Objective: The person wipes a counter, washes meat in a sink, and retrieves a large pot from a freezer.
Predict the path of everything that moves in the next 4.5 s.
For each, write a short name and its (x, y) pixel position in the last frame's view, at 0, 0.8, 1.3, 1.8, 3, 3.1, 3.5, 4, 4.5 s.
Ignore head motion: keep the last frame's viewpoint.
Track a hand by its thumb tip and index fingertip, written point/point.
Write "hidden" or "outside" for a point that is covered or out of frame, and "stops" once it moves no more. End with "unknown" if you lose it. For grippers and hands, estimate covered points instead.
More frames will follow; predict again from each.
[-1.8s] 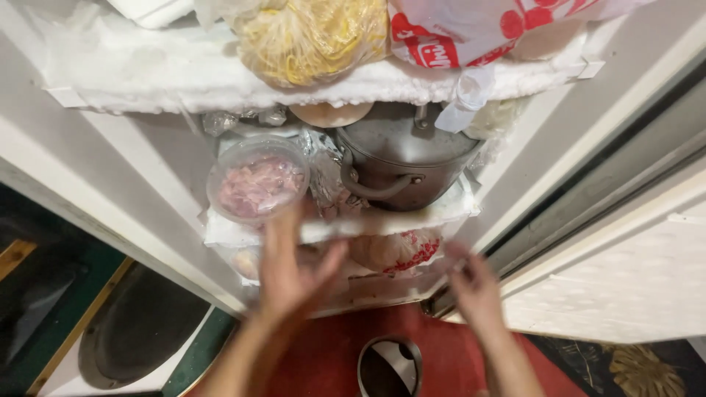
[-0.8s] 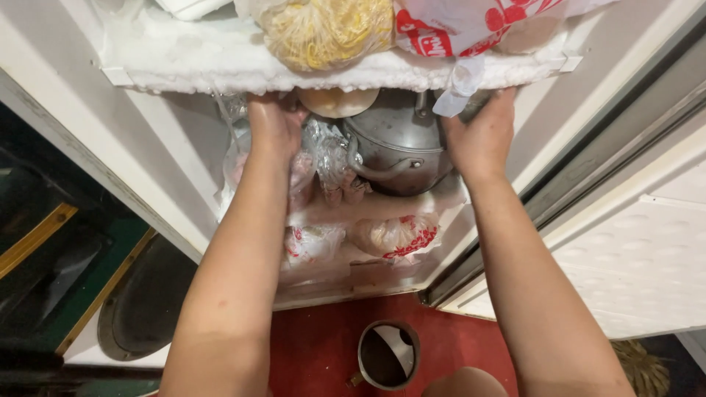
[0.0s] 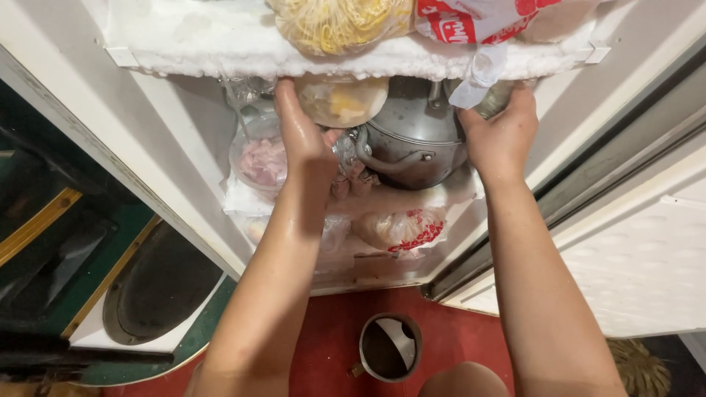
steel two-handled pot: (410, 149) (410, 149) (410, 149) (410, 149) (417, 145) (416, 143) (408, 140) (418, 146) (428, 168)
steel pot lid: (419, 112) (419, 112) (419, 112) (419, 112) (423, 109) (422, 107) (418, 108) (428, 118) (440, 138)
lidded plastic tub of yellow food: (341, 100) (337, 104) (259, 130) (253, 123) (258, 129) stops
clear bag of pale green vegetable: (493, 97) (472, 180) (396, 144) (329, 83) (325, 92) stops
left hand: (316, 73)/(279, 79) (294, 75)/(304, 75) (217, 127)/(219, 133) (219, 135)/(214, 143) (344, 214)/(304, 177) (363, 222)/(344, 184) (372, 185)/(355, 151) (369, 187)/(348, 152) (364, 183)/(350, 149)
right hand: (463, 101)/(499, 85) (446, 199)/(491, 171) (372, 174)/(424, 148) (325, 90)/(354, 89) (416, 146)/(401, 159) (416, 144)/(401, 158) (419, 149)/(403, 155) (452, 173)/(444, 186) (457, 214)/(449, 224)

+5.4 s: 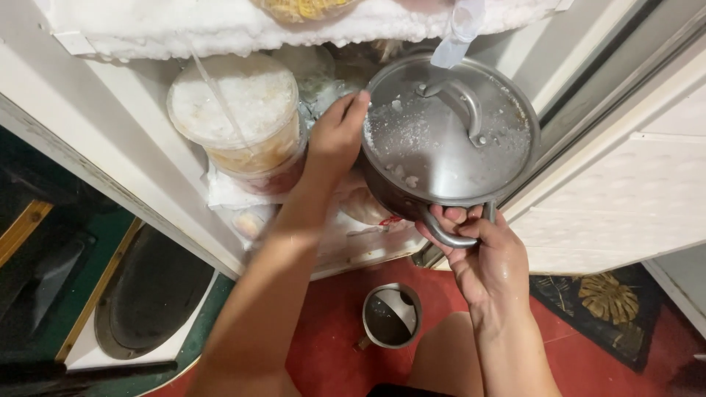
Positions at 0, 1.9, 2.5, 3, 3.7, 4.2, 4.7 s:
steel two-handled pot: (443, 149) hidden hidden outside hidden hidden hidden

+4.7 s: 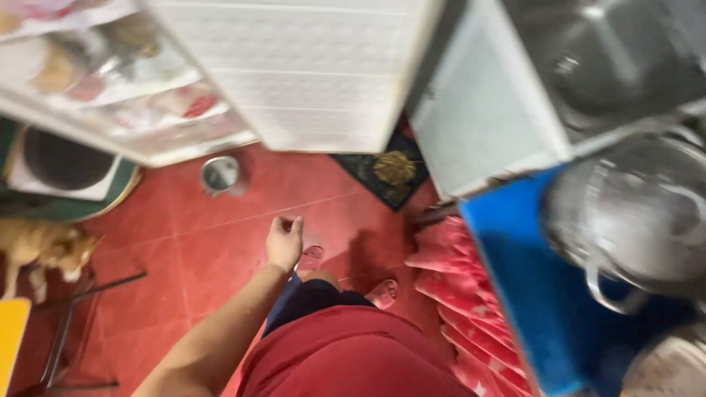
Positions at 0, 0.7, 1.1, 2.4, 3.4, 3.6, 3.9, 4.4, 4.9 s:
tall metal pitcher: (222, 175) (222, 175) (223, 178) (290, 189) (566, 342) outside outside outside outside
white freezer door: (303, 72) (303, 72) (303, 72) (303, 72) (368, 8) (362, 25) (354, 57) hidden hidden
left hand: (301, 220)/(295, 223) (196, 213)/(178, 217) (220, 194)/(206, 195) (265, 204)/(271, 196) (464, 38)/(465, 34) (428, 53)/(423, 52) (414, 86)/(409, 83) (354, 249)/(366, 243) (581, 282)/(574, 292)
right hand: (512, 364)/(503, 361) (215, 233)/(220, 237) (236, 231)/(241, 234) unknown

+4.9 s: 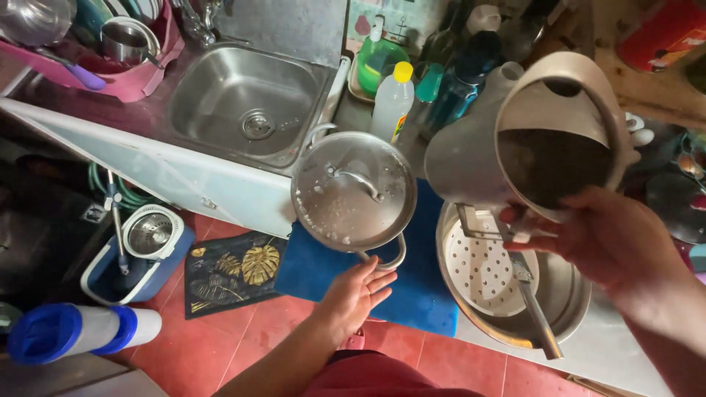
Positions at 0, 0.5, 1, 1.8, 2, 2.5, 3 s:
steel two-handled pot: (353, 195) (338, 218) (335, 231) (344, 226) stops
steel pot lid: (353, 190) (337, 213) (332, 223) (341, 220) (339, 217) (319, 193) (243, 150)
tall metal pitcher: (532, 143) (477, 119) (439, 144) (433, 166) stops
left hand: (374, 260)/(382, 266) (318, 280)/(325, 275) (307, 286)/(318, 281) (312, 287)/(307, 294) (305, 254)/(314, 228) (312, 165)/(319, 165) (237, 132)/(256, 133)
right hand: (563, 199)/(522, 179) (500, 165)/(473, 161) (453, 173)/(440, 175) (446, 191)/(432, 194) (454, 188)/(448, 191) (518, 328)/(525, 298) (348, 346)/(360, 326)

